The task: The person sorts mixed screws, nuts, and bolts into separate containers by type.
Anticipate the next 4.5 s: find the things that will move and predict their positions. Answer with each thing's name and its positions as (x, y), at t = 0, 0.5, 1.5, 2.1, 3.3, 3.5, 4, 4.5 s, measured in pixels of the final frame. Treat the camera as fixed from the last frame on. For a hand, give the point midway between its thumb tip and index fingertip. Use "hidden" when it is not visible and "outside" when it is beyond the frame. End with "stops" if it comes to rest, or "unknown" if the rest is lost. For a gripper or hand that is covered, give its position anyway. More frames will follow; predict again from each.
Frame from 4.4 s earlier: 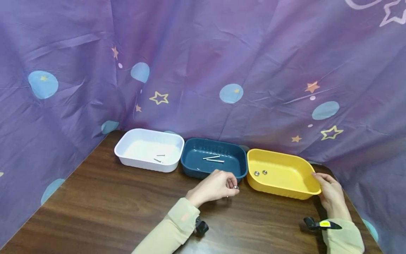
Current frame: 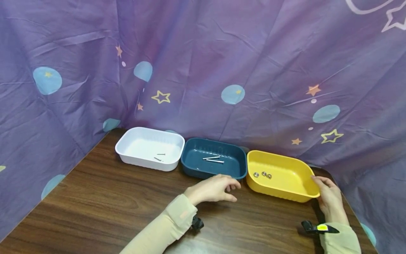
silver metal nut: hidden (226, 194) (226, 197) (228, 197) (266, 190) (274, 185) hidden hidden
left hand: (243, 192) (233, 192) (230, 197) (234, 196) (270, 191) (278, 186) (284, 181) (285, 177)

